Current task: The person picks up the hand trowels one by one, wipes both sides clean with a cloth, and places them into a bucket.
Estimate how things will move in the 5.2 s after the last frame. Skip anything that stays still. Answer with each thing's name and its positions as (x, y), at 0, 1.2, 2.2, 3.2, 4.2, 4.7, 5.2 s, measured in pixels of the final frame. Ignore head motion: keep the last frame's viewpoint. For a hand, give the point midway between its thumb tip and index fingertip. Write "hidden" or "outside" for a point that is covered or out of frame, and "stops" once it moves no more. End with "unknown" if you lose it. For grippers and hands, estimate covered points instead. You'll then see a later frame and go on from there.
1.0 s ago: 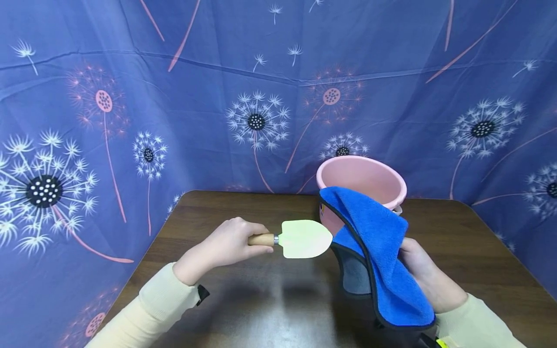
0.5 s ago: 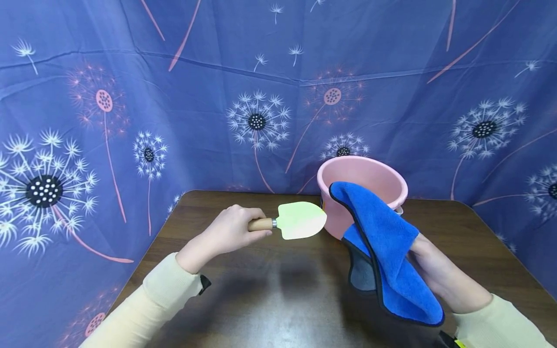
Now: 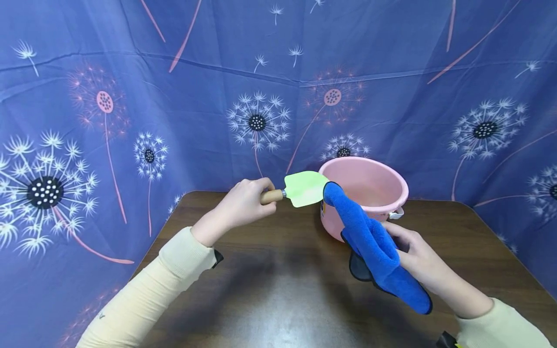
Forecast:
light green hand trowel with wooden handle: (296, 191) (346, 168) (348, 197) (354, 201) stops
blue cleaning cloth: hidden (346, 262) (342, 272) (350, 263) (428, 218) (444, 213) (424, 222)
left hand: (277, 201) (334, 172) (352, 190) (351, 190) (303, 196) (275, 236) (268, 258)

